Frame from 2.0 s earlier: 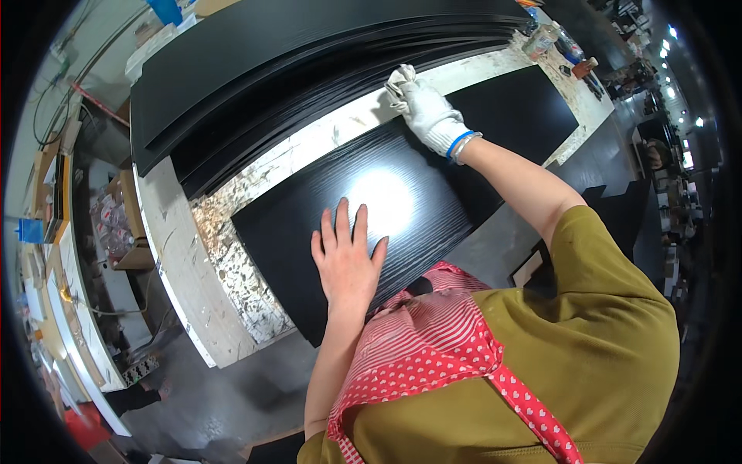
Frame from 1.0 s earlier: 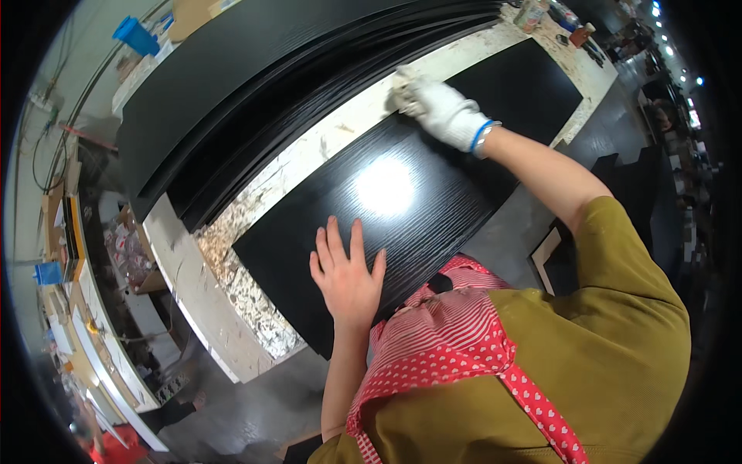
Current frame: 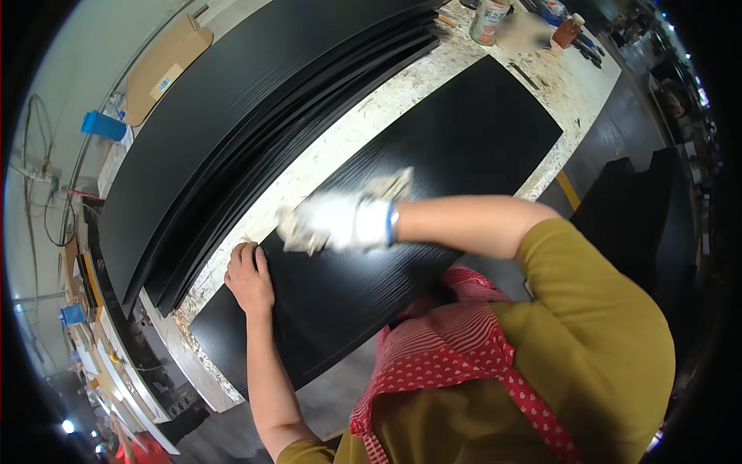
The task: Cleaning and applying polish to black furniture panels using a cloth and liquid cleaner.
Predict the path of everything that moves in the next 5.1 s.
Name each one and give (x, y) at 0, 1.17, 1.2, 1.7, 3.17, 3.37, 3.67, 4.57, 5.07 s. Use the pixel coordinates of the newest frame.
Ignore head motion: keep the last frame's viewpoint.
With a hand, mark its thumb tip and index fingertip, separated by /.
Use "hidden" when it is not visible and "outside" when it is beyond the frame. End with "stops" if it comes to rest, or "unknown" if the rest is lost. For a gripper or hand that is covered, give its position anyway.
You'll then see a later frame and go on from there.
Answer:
off-white cleaning cloth: (297, 230) (445, 68) (435, 76) (406, 118) (554, 158) (514, 200) (502, 218) (340, 231) (308, 164)
black wood-grain panel: (377, 215) (384, 209) (386, 206) (390, 209) (369, 184) (359, 180) (356, 146) (265, 120) (262, 82)
left hand: (260, 250)/(254, 245) (258, 254)/(253, 247) (258, 252)/(252, 244) (340, 200)/(319, 177) (325, 183)/(304, 188) (314, 170)/(293, 177) (280, 171)/(246, 187) (181, 83)/(164, 110) (233, 144)/(226, 100)
right hand: (312, 238)/(306, 238) (425, 91)/(421, 90) (434, 87)/(430, 86) (414, 135)/(419, 134) (546, 173)/(554, 148) (508, 199)/(512, 191) (487, 233)/(502, 227) (303, 170)/(340, 225) (275, 115)/(273, 138)

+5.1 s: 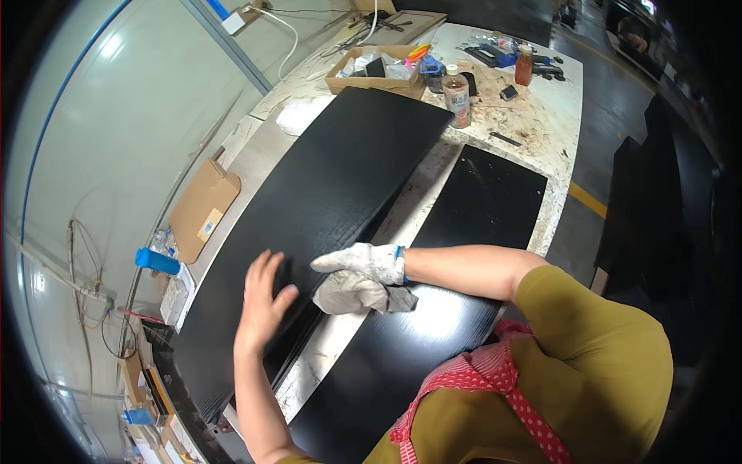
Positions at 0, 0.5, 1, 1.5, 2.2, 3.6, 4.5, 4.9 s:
off-white cleaning cloth: (354, 295) (367, 279) (457, 171) (461, 156) (546, 161) (467, 145) (486, 225) (427, 298)
black wood-grain panel: (296, 226) (271, 234) (274, 213) stops
left hand: (293, 291)/(277, 257) (305, 291)/(294, 269) (372, 336)/(353, 320) (366, 340)/(350, 324) (361, 339)/(348, 322) (453, 211)/(437, 194) (492, 239)/(480, 215) (425, 309)/(408, 292)
right hand: (319, 264)/(322, 280) (375, 284)/(370, 280) (466, 195)/(464, 189) (471, 164)/(462, 162) (548, 170)/(541, 168) (476, 159)/(470, 149) (506, 137)/(505, 133) (548, 174)/(545, 171)

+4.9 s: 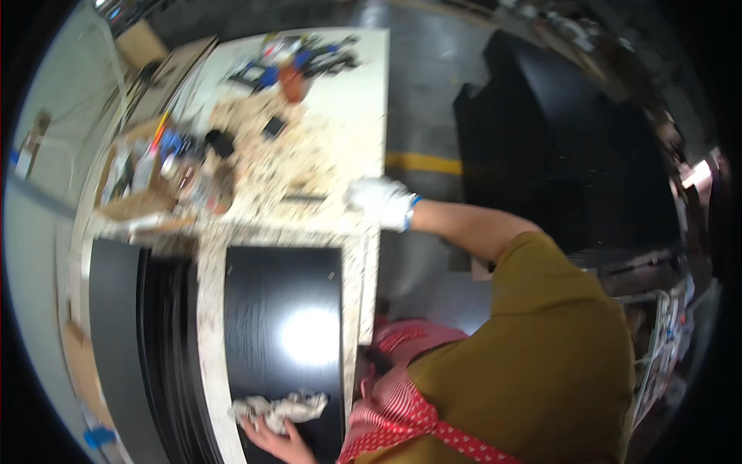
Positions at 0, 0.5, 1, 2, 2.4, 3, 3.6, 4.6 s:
off-white cleaning cloth: (278, 409) (277, 403) (281, 405) (280, 402) (273, 406) outside outside outside
flat metal scraper blade: (305, 198) (320, 214) (365, 224) (301, 289) (317, 354) (227, 306) hidden hidden
left hand: (282, 420)/(258, 414) (280, 413)/(256, 409) (284, 414)/(260, 409) (289, 411)/(261, 407) (282, 418)/(264, 417) outside outside outside
right hand: (360, 212)/(356, 207) (337, 219)/(335, 215) (373, 221)/(379, 197) (325, 295)/(326, 289) (340, 345)/(346, 341) (238, 305)/(249, 300) outside outside

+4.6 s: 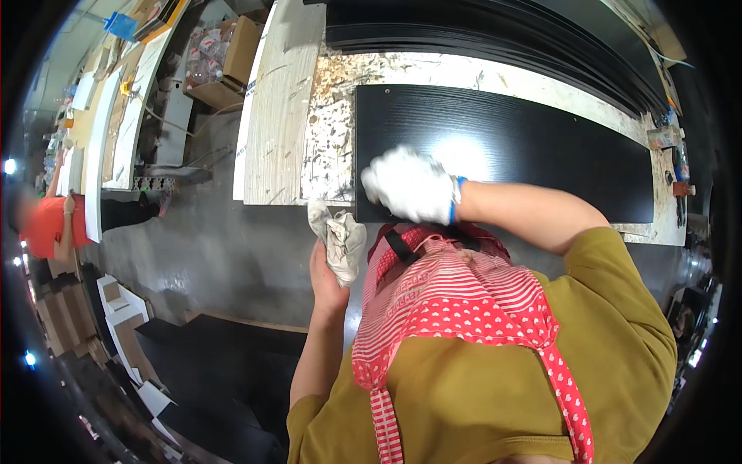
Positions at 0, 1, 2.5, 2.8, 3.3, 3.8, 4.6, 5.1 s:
off-white cleaning cloth: (339, 240) (462, 177) (426, 105) (380, 89) (326, 91) (395, 203) (335, 206) (596, 164)
black wood-grain panel with drilled holes: (510, 151) (510, 151) (488, 169) (497, 172) (488, 170) (488, 168) (504, 160) (599, 167)
flat metal scraper blade: hidden (621, 166) (652, 178) stops
left hand: (322, 239)/(336, 227) (448, 200)/(447, 178) (428, 120)/(413, 96) (387, 102)/(378, 79) (338, 104)/(327, 91) (390, 220)/(385, 206) (344, 200)/(326, 195) (561, 166)/(561, 123)
right hand: (379, 193)/(383, 191) (612, 181)/(610, 182) (626, 169)/(632, 157) (629, 171)/(634, 160) (629, 169)/(634, 159) (630, 169)/(635, 158) (628, 166)/(633, 157) (600, 159)/(587, 136)

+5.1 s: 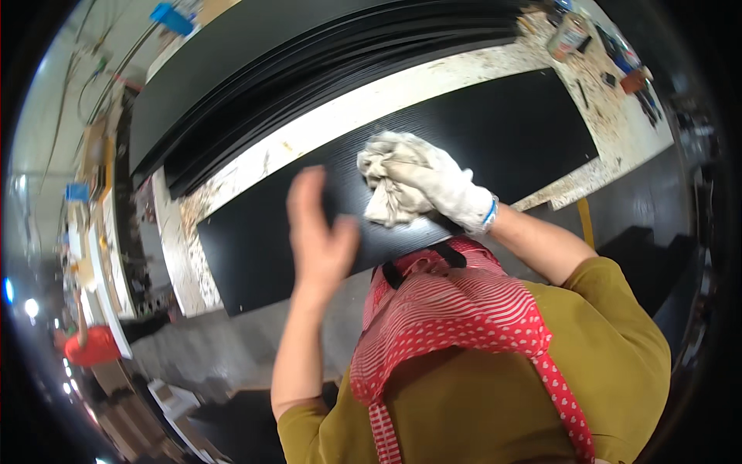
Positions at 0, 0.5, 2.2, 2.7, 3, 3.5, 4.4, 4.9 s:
off-white cleaning cloth: (391, 180) (495, 90) (542, 74) (512, 92) (465, 216) (488, 175) (482, 247) (433, 215)
black wood-grain panel with drilled holes: (400, 180) (391, 185) (436, 157) (434, 153) (436, 152) (441, 144) (447, 179) (431, 168)
left hand: (343, 214)/(313, 174) (271, 190)/(262, 177) (364, 125)/(356, 123) (367, 123)/(355, 123) (368, 116)/(351, 122) (368, 97)/(346, 103) (406, 249)/(447, 220) (372, 143)/(357, 118)
right hand: (383, 175)/(367, 152) (479, 98)/(480, 92) (522, 78)/(523, 76) (503, 95)/(500, 102) (471, 221)/(439, 230) (487, 180)/(481, 163) (484, 249)/(482, 236) (411, 243)/(418, 221)

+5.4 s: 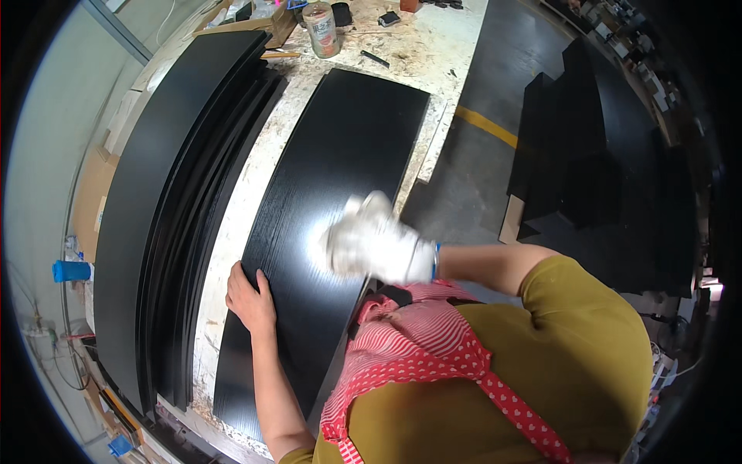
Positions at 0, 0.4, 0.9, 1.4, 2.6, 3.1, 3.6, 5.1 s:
off-white cleaning cloth: (350, 232) (323, 152) (307, 134) (304, 160) (369, 127) (331, 100) (391, 70) (420, 74)
black wood-grain panel with drilled holes: (313, 238) (307, 244) (299, 245) (308, 239) (324, 215) (329, 196) (339, 175) (339, 175)
left hand: (260, 274)/(237, 264) (260, 275)/(237, 265) (263, 279)/(240, 268) (262, 280)/(239, 268) (283, 200)/(260, 187) (288, 206)/(266, 190) (320, 165)/(302, 147) (366, 65)/(378, 45)
right hand: (354, 203)/(362, 211) (324, 175)/(325, 170) (305, 152)/(305, 151) (305, 165)/(308, 161) (372, 149)/(359, 149) (330, 111)/(326, 113) (410, 44)/(384, 46) (422, 60)/(397, 45)

